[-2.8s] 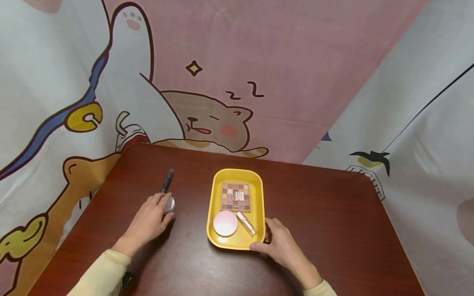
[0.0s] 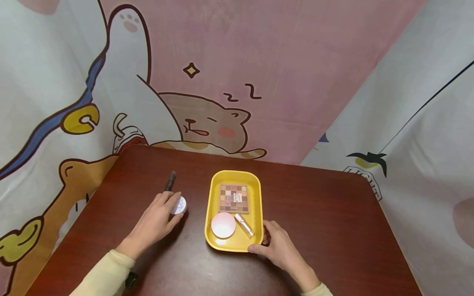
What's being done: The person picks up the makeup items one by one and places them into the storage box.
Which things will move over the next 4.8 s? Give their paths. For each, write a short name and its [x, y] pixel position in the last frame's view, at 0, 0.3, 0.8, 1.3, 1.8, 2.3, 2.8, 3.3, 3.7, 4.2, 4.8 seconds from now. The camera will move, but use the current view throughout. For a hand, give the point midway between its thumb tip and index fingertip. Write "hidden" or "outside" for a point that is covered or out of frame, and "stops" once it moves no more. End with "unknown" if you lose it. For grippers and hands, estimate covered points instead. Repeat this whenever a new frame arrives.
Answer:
round lavender patterned compact: [178, 205] [182, 205] [195, 207] [208, 211] [218, 216] [227, 220] [234, 225] [237, 230] [238, 234] [240, 237] [242, 240]
left hand: [186, 204] [190, 204] [204, 207] [217, 210] [229, 215] [240, 217] [244, 224] [246, 232] [245, 239] [247, 240] [244, 243]

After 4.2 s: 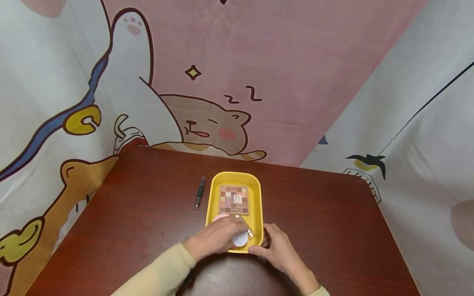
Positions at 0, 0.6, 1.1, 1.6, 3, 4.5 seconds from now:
left hand: [247, 241] [244, 244] [247, 246] [245, 244] [241, 223] [220, 204]

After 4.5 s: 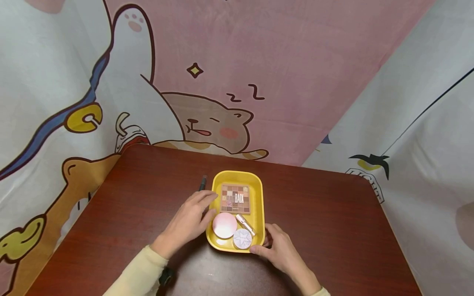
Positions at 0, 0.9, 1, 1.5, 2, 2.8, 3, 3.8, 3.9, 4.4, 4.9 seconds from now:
left hand: [222, 203] [210, 196] [210, 196] [208, 195] [207, 193] [206, 198] [206, 198] [205, 200] [204, 201] [200, 200] [199, 197]

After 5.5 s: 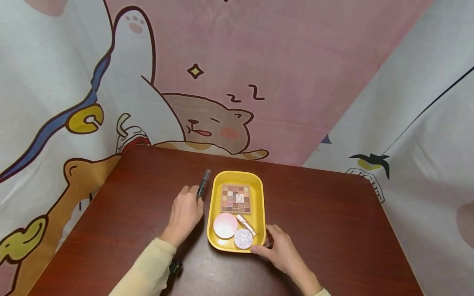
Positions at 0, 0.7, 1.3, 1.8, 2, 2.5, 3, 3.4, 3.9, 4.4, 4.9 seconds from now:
black makeup pen: [202, 187] [212, 188] [219, 195] [222, 196] [222, 196] [223, 197] [223, 198] [222, 196] [222, 196] [221, 196] [218, 197]
left hand: [204, 195] [214, 198] [222, 204] [225, 206] [225, 206] [224, 211] [226, 211] [229, 210] stops

